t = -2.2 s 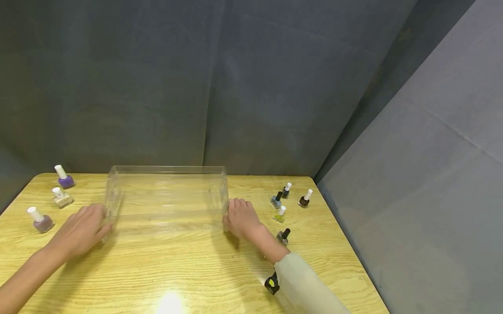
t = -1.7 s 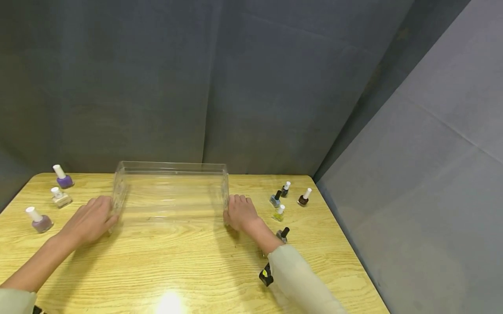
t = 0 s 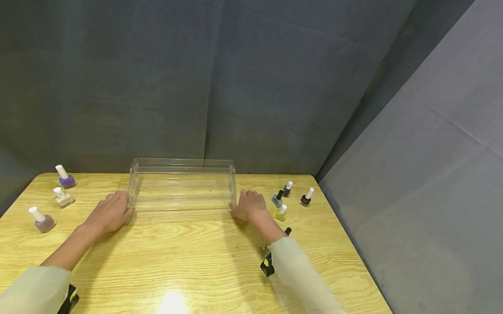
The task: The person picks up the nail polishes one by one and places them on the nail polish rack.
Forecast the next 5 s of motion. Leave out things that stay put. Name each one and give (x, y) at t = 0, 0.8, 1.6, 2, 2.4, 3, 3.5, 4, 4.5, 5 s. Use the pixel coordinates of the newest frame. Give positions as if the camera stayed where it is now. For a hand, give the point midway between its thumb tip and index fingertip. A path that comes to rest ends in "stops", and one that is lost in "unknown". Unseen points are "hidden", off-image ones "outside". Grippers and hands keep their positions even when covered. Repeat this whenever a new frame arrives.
green nail polish with white cap: (271, 248) (271, 248) (271, 248) (271, 248) (268, 249) (260, 241) (249, 219) (228, 202) (208, 188) (191, 179)
right hand: (245, 198) (258, 199) (276, 233) (274, 240) (273, 244) (266, 236) (255, 216) (235, 198) (216, 185) (199, 176)

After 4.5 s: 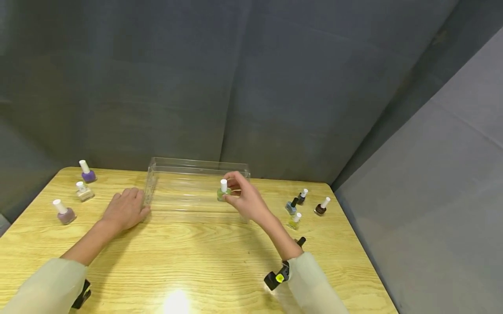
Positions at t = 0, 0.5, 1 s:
green nail polish with white cap: (224, 191) (208, 181) (193, 173)
right hand: (231, 188) (215, 178) (201, 170)

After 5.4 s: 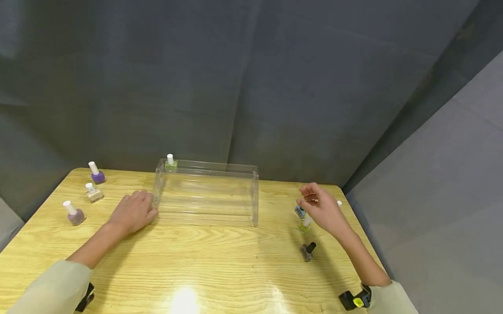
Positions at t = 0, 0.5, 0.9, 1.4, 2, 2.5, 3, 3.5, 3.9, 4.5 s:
gray nail polish with black cap: (308, 251) (308, 251) (308, 251) (309, 248) (304, 239) (293, 213) (274, 188) (248, 175) (235, 167) (218, 160)
right hand: (304, 196) (313, 227) (312, 240) (312, 242) (309, 235) (298, 211) (279, 186) (254, 172) (241, 165) (225, 158)

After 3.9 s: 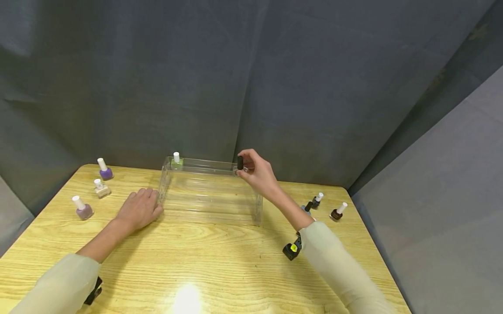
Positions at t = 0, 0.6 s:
gray nail polish with black cap: (240, 167) (223, 159)
right hand: (246, 164) (230, 157)

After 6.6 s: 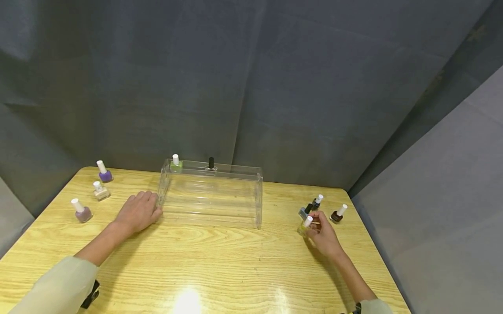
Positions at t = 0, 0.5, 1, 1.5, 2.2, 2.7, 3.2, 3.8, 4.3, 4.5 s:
yellow nail polish with white cap: (305, 226) (298, 202) (280, 182) (265, 169) (251, 166) (249, 170) stops
right hand: (313, 221) (305, 199) (286, 179) (272, 166) (259, 164) (258, 167) (258, 167) (279, 160) (312, 180) (316, 192)

